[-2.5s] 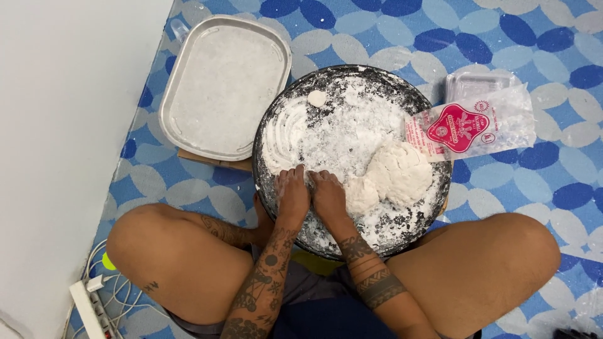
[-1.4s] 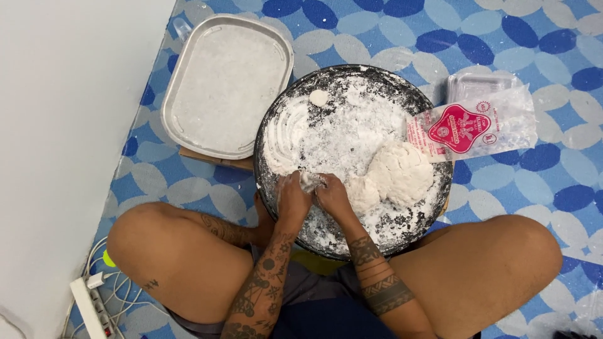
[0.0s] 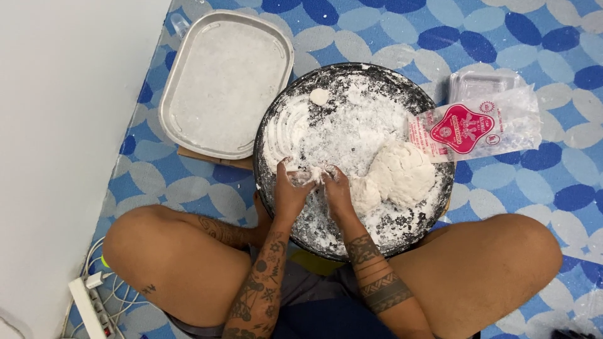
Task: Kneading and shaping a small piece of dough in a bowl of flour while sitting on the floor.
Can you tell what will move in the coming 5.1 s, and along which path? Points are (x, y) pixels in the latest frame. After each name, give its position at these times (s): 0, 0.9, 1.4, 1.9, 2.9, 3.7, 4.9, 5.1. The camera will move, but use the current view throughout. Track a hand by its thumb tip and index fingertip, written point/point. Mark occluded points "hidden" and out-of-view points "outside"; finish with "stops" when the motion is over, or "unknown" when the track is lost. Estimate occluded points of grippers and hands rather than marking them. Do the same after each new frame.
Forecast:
small hand-shaped dough piece: (315, 175) (309, 178) (312, 173) (335, 172) (367, 171) (357, 167) (364, 170) (353, 163)
left hand: (313, 184)/(286, 161) (304, 182)/(302, 176) (305, 170)/(291, 169) (336, 183)/(319, 167) (365, 180)/(341, 167) (352, 176)/(335, 165) (356, 178)/(348, 167) (344, 174)/(339, 165)
right hand: (323, 181)/(322, 172) (310, 189)/(311, 177) (320, 179)/(323, 171) (344, 175)/(342, 172) (376, 184)/(375, 178) (362, 175)/(365, 167) (372, 177)/(374, 168) (371, 178)/(379, 164)

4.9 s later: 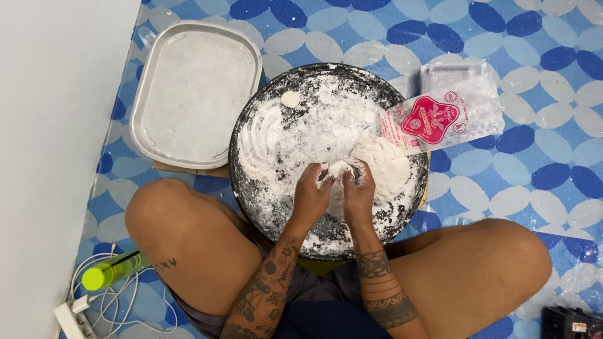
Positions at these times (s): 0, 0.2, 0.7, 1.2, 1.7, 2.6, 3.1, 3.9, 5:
small hand-shaped dough piece: (337, 169) (326, 164) (333, 166) (329, 168) (330, 172) (329, 168) (325, 167) (331, 166) (331, 166)
left hand: (330, 179)/(322, 168) (318, 175)/(313, 167) (324, 176)/(309, 162) (324, 174)/(304, 172) (317, 178)/(317, 173) (328, 183)/(322, 166) (319, 176)/(316, 170) (319, 170)/(297, 165) (319, 176)/(314, 165)
right hand: (344, 177)/(346, 168) (343, 178)/(351, 163) (339, 179)/(338, 172) (333, 178)/(335, 170) (332, 174)/(335, 166) (341, 178)/(336, 178) (330, 175)/(361, 158) (343, 179)/(355, 164) (341, 177)/(339, 170)

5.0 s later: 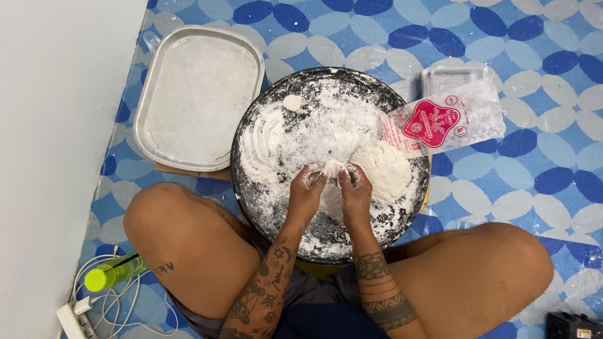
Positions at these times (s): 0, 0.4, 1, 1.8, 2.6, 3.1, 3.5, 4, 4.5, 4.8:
small hand-shaped dough piece: (333, 169) (326, 173) (323, 173) (330, 173) (327, 173) (319, 174) (329, 168) (327, 167) (322, 168) (329, 166)
left hand: (320, 178)/(316, 167) (318, 174)/(303, 171) (311, 171)/(300, 172) (319, 177)/(318, 171) (320, 172)/(302, 169) (311, 170)/(297, 172) (318, 178)/(318, 175) (319, 173)/(303, 171) (313, 175)/(309, 170) (324, 177)/(308, 169)
right hand: (343, 179)/(341, 172) (331, 184)/(334, 174) (333, 181)/(334, 172) (341, 181)/(345, 174) (336, 182)/(331, 181) (328, 189)/(337, 173) (340, 183)/(346, 172) (332, 184)/(340, 174) (339, 190)/(335, 176) (334, 185)/(338, 175)

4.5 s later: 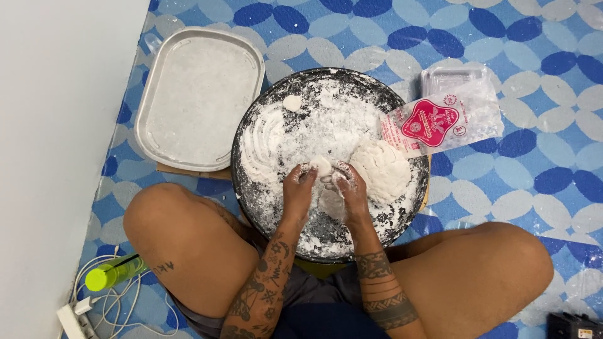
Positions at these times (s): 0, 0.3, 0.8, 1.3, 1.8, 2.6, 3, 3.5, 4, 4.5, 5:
small hand-shaped dough piece: (321, 167) (328, 165) (296, 100) (281, 106) (273, 107) (279, 102) (272, 104) stops
small round dough disc: (292, 103) (292, 103) (292, 103) (291, 110) (281, 112) (286, 99) (282, 97) stops
fist-sized dough lump: (331, 202) (331, 202) (331, 202) (331, 202) (331, 202) (331, 202) (331, 202) (342, 187) (346, 178) (353, 170) (343, 172)
left hand: (312, 174)/(308, 170) (323, 177)/(307, 169) (299, 108)/(287, 89) (291, 112)/(269, 103) (278, 115)/(263, 104) (278, 106)/(277, 97) (283, 122)/(281, 110) (337, 212)/(342, 178) (336, 185)/(344, 168) (344, 172)/(342, 170) (344, 181)/(336, 164)
right hand: (338, 189)/(334, 176) (333, 184)/(337, 174) (335, 176)/(335, 168) (333, 175)/(332, 168) (327, 176)/(327, 169) (331, 173)/(329, 165) (350, 178)/(352, 173) (340, 195)/(347, 181) (345, 192)/(352, 175) (339, 185)/(358, 152) (328, 179)/(345, 162)

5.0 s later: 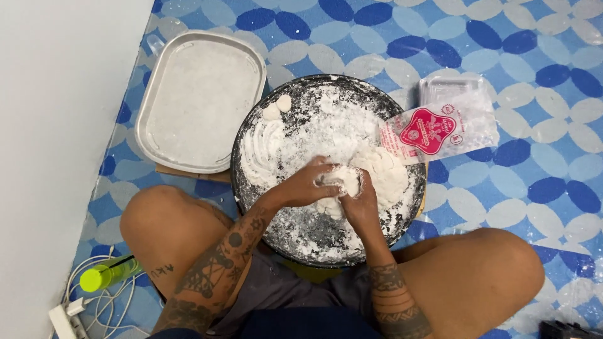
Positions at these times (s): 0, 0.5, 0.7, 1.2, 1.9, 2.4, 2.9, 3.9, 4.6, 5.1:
fist-sized dough lump: (343, 181) (330, 176) (333, 175) (350, 190) (328, 177) (332, 157) (332, 173) (340, 182) (337, 182) (330, 178)
left hand: (344, 190)/(336, 172) (321, 166)/(323, 160) (322, 164)/(327, 161) (330, 182)/(336, 165) (311, 167)/(316, 160) (315, 166)/(326, 158) (315, 162)/(318, 151) (329, 184)/(323, 156) (312, 203)/(322, 176) (317, 177)/(320, 167)
right hand: (328, 187)/(345, 171) (324, 189)/(336, 171) (322, 186)/(335, 168) (360, 178)/(351, 179) (329, 199)/(333, 169) (355, 176)/(355, 169) (367, 189)/(354, 185) (326, 202)/(336, 174) (334, 199)/(339, 173) (370, 182)/(356, 184)

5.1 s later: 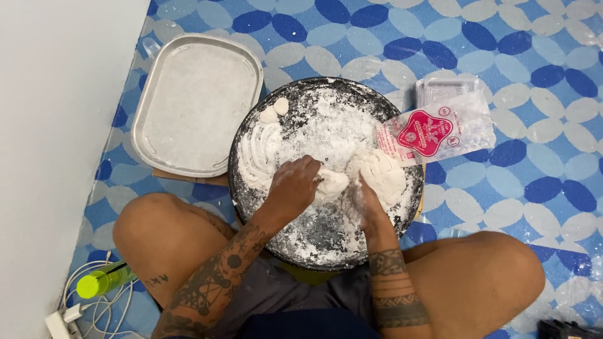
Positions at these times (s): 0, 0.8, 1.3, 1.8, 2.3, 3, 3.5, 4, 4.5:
fist-sized dough lump: (330, 183) (336, 190) (335, 177) (327, 197) (335, 187) (339, 197) (332, 196) (329, 195) (330, 191)
left hand: (317, 181)/(319, 170) (324, 185)/(326, 172) (315, 180)/(319, 169) (319, 180)/(322, 172) (316, 168)/(313, 155) (286, 152)/(272, 145) (266, 176)/(267, 175) (268, 176)/(263, 155) (280, 183)/(283, 175)
right hand: (369, 185)/(355, 187) (352, 173)/(341, 172) (364, 191)/(361, 184) (333, 186)/(322, 188) (354, 189)/(349, 185) (337, 213)/(343, 186) (325, 215)/(336, 187) (322, 204)/(335, 184) (319, 200)/(333, 182)

